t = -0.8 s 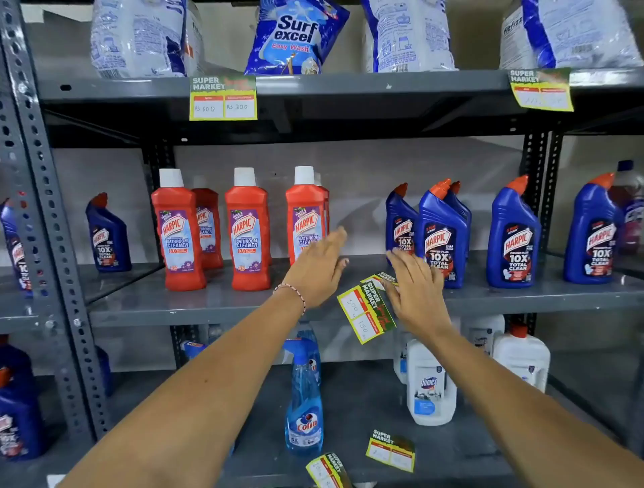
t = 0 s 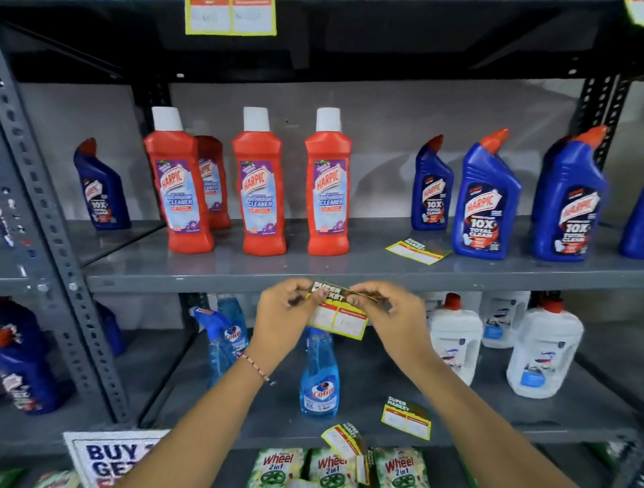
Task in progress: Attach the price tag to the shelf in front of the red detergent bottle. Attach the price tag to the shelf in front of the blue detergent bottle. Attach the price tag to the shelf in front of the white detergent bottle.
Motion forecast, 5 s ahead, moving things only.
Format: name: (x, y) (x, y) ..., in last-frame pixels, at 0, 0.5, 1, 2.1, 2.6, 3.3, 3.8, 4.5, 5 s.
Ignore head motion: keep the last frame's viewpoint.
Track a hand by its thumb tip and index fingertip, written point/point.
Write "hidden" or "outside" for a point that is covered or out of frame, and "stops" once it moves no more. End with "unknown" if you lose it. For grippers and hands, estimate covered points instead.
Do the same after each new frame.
yellow and green price tag: (338, 312) (256, 304) (257, 299) (240, 303) stops
yellow and green price tag: (418, 251) (418, 251) (418, 251) (422, 241) (532, 295) (534, 297) (542, 300) (542, 300) hidden
yellow and green price tag: (406, 418) (406, 418) (406, 418) (406, 418) (406, 418) (406, 418) (406, 418) (409, 424) (498, 453)
left hand: (323, 294)/(323, 292) (228, 282)/(230, 291) (221, 274)/(190, 287) (406, 234)/(409, 235) (536, 276)/(526, 285) (555, 277)/(532, 299) (444, 369)/(445, 378) (398, 411)/(397, 405) (485, 441)/(485, 449)
right hand: (354, 299)/(352, 291) (257, 282)/(254, 277) (257, 276)/(265, 265) (431, 255)/(446, 231) (562, 280)/(558, 275) (592, 277)/(626, 280) (491, 353)/(497, 347) (415, 411)/(411, 410) (504, 448)/(507, 442)

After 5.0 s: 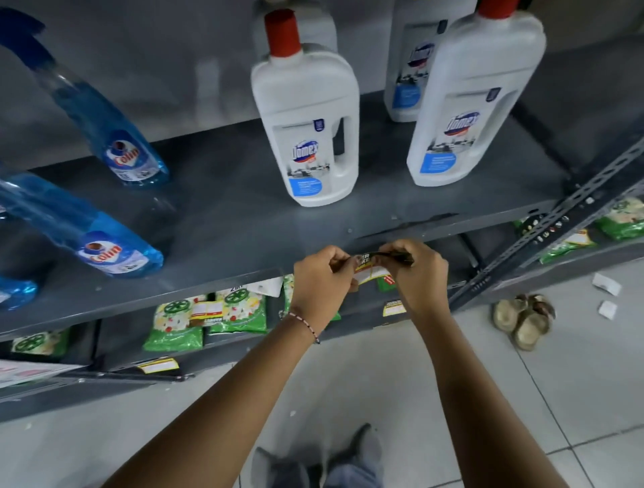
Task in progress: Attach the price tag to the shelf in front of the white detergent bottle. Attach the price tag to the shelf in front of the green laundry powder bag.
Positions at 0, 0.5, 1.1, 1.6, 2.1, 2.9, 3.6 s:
yellow and green price tag: (369, 267) (395, 258) (393, 256) stops
yellow and green price tag: (265, 287) (265, 287) (265, 287) (267, 283) (268, 278) (222, 326) (144, 323)
left hand: (351, 260)/(350, 268) (383, 250)/(376, 259) (370, 251)/(357, 276) (257, 310)/(266, 297) (252, 297)/(258, 290) (178, 338)/(178, 337) (77, 332)/(83, 333)
right hand: (378, 259)/(383, 252) (404, 248)/(407, 242) (419, 244)/(434, 259) (285, 316)/(288, 298) (271, 297)/(273, 283) (212, 324)/(208, 322) (111, 318)/(118, 314)

